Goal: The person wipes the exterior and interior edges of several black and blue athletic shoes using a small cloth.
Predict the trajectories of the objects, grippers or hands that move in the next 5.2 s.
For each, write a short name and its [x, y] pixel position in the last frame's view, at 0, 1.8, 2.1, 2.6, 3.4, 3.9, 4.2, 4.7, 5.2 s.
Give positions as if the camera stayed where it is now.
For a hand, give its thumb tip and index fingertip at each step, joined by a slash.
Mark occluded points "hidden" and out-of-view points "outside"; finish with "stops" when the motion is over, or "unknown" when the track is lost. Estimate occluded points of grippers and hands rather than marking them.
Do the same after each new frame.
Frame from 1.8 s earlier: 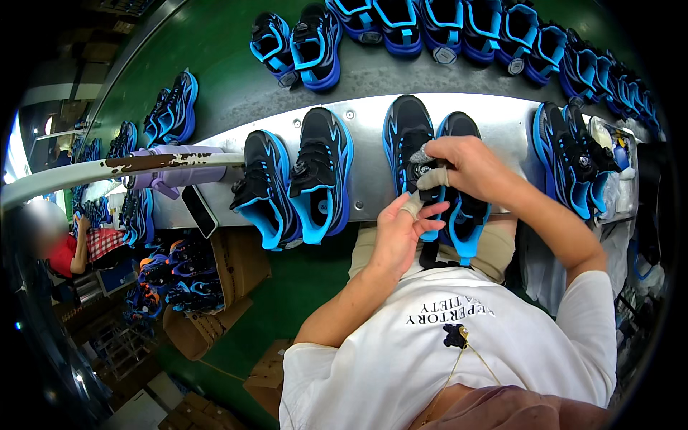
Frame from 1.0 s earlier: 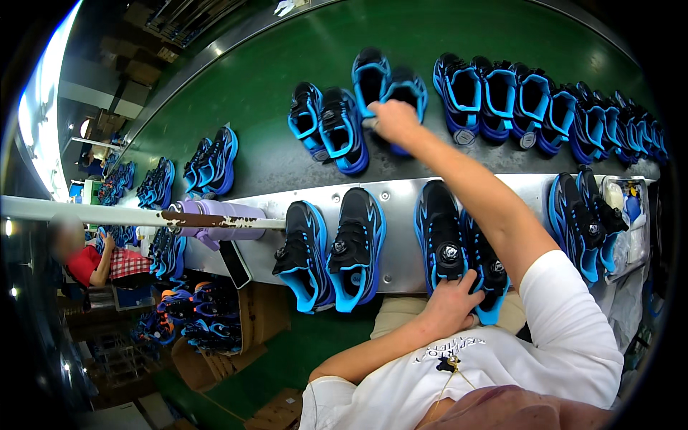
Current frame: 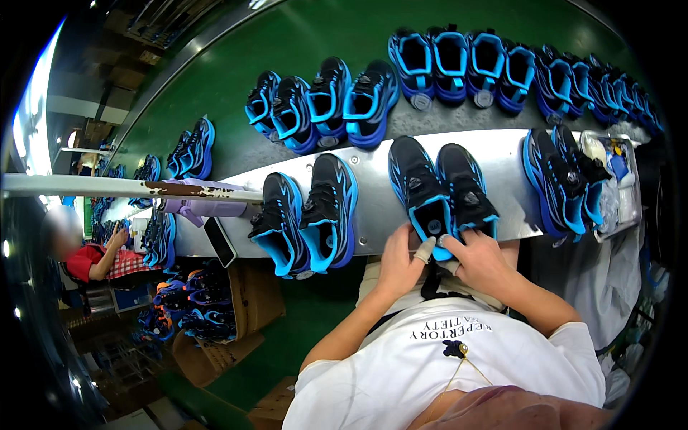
black and blue athletic shoe: [420, 193] [427, 196] [429, 195] [429, 198] [432, 197] stops
black and blue athletic shoe: [468, 196] [474, 213] [475, 212] [475, 213] [484, 210] stops
left hand: [423, 238]/[411, 221] [448, 204]/[446, 193] [446, 212]/[450, 200] [442, 211]/[446, 193] [452, 212]/[451, 193] [487, 241]/[492, 241] [489, 236]/[495, 230] stops
right hand: [446, 263]/[448, 239] [481, 230]/[478, 213] [480, 225]/[481, 212] [483, 233]/[482, 218] [490, 231]/[490, 211] [495, 227]/[495, 207] [496, 222]/[495, 204] [497, 228]/[492, 205] [492, 226]/[494, 205]

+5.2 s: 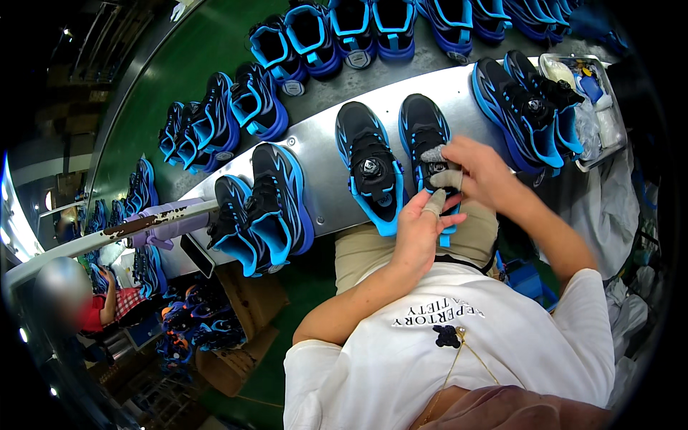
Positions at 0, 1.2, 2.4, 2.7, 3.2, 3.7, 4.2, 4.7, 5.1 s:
black and blue athletic shoe: [369, 166] [379, 170] [378, 175] [365, 163] [374, 160] [242, 113] [219, 122] stops
black and blue athletic shoe: [430, 162] [433, 169] [433, 169] [433, 169] [438, 186] [269, 86] [241, 92] stops
black and blue athletic shoe: [277, 53] [277, 53] [277, 53] [277, 53] [244, 65] [316, 27] [343, 145] [353, 168] [359, 166]
black and blue athletic shoe: [314, 40] [314, 40] [314, 40] [314, 40] [268, 42] [334, 12] [391, 121] [406, 172] [406, 174]
left hand: [441, 194]/[450, 181] [388, 181]/[377, 150] [386, 186]/[385, 168] [395, 212]/[391, 186] [427, 236]/[438, 208] [284, 116]/[270, 106] [369, 177]/[345, 135] [365, 182]/[366, 151] [375, 191]/[387, 170]
right hand: [440, 184]/[438, 159] [343, 129]/[340, 109] [343, 131]/[340, 114] [327, 103]/[321, 83] [273, 103]/[281, 82] [361, 47]/[365, 23] [416, 200]/[403, 179] [433, 170]/[415, 145] [444, 197]/[421, 184]

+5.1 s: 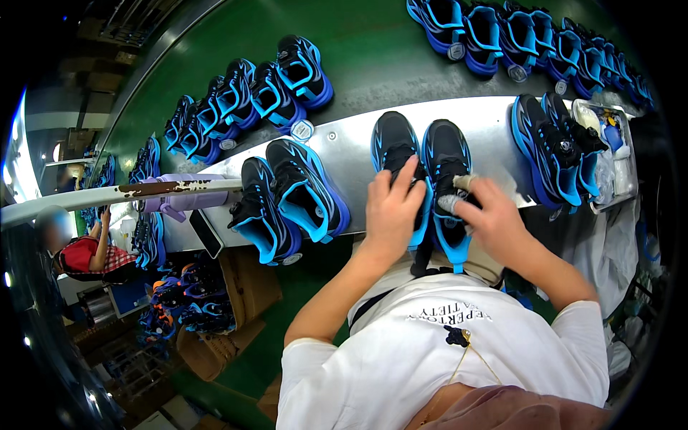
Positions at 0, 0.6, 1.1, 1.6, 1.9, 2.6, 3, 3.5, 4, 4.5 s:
left hand: [404, 199]/[420, 182] [418, 186]/[421, 172] [414, 189]/[421, 174] [414, 187]/[420, 169] [414, 186]/[419, 171] [417, 193]/[421, 180] [444, 230]/[452, 227] [423, 188]/[425, 176] [465, 226]/[474, 225] [456, 240]/[460, 241]
right hand: [470, 217]/[452, 201] [457, 210]/[448, 198] [460, 215]/[450, 200] [464, 210]/[462, 189] [469, 207]/[467, 189] [468, 218]/[464, 194] [462, 218]/[461, 192] [466, 214]/[468, 190] [463, 214]/[462, 192] [465, 203]/[467, 180]

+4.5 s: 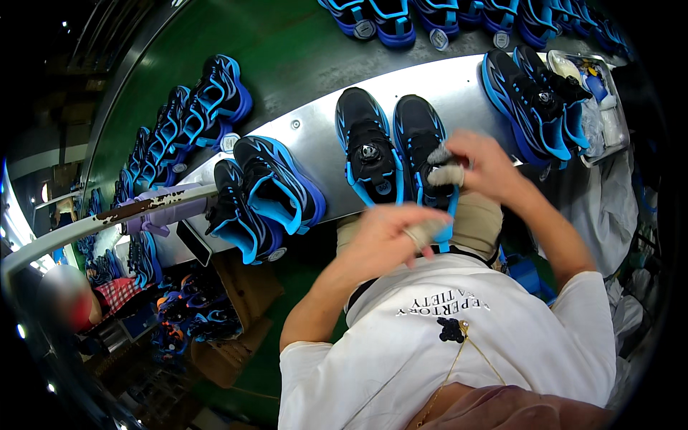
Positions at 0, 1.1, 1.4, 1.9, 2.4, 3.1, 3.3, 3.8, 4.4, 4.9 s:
black and blue athletic shoe: [369, 153] [378, 161] [377, 163] [378, 163] [377, 164] [377, 164] [377, 166] [369, 153] [284, 98] [213, 90]
black and blue athletic shoe: [426, 161] [430, 169] [430, 169] [430, 169] [430, 169] [430, 169] [430, 169] [425, 166] [347, 112] [242, 75]
black and blue athletic shoe: [349, 16] [349, 16] [349, 16] [349, 16] [349, 16] [349, 16] [349, 16] [349, 16] [349, 16] [292, 13]
black and blue athletic shoe: [393, 21] [393, 21] [393, 21] [393, 21] [393, 21] [393, 21] [393, 21] [393, 21] [393, 21] [331, 19]
left hand: [430, 220]/[435, 220] [385, 170]/[377, 141] [384, 171]/[378, 137] [387, 172]/[382, 150] [395, 174]/[376, 150] [391, 169]/[375, 152] [384, 178]/[386, 158] [397, 222]/[384, 196] [315, 131]/[307, 96] [326, 38]/[317, 26]
right hand: [435, 178]/[435, 153] [339, 113]/[339, 99] [339, 112]/[337, 99] [338, 112]/[338, 99] [339, 112]/[336, 99] [340, 111]/[340, 101] [339, 112]/[338, 102] [435, 174]/[424, 150] [454, 126]/[451, 111] [357, 49]/[350, 30]

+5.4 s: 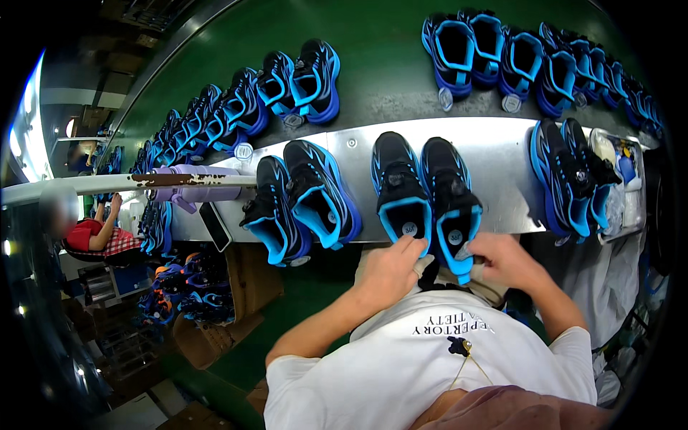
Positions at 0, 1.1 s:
black and blue athletic shoe: [451, 204] [454, 227]
left hand: [425, 260]/[423, 243] [415, 233]/[430, 211]
right hand: [474, 268]/[468, 252] [460, 256]/[448, 237]

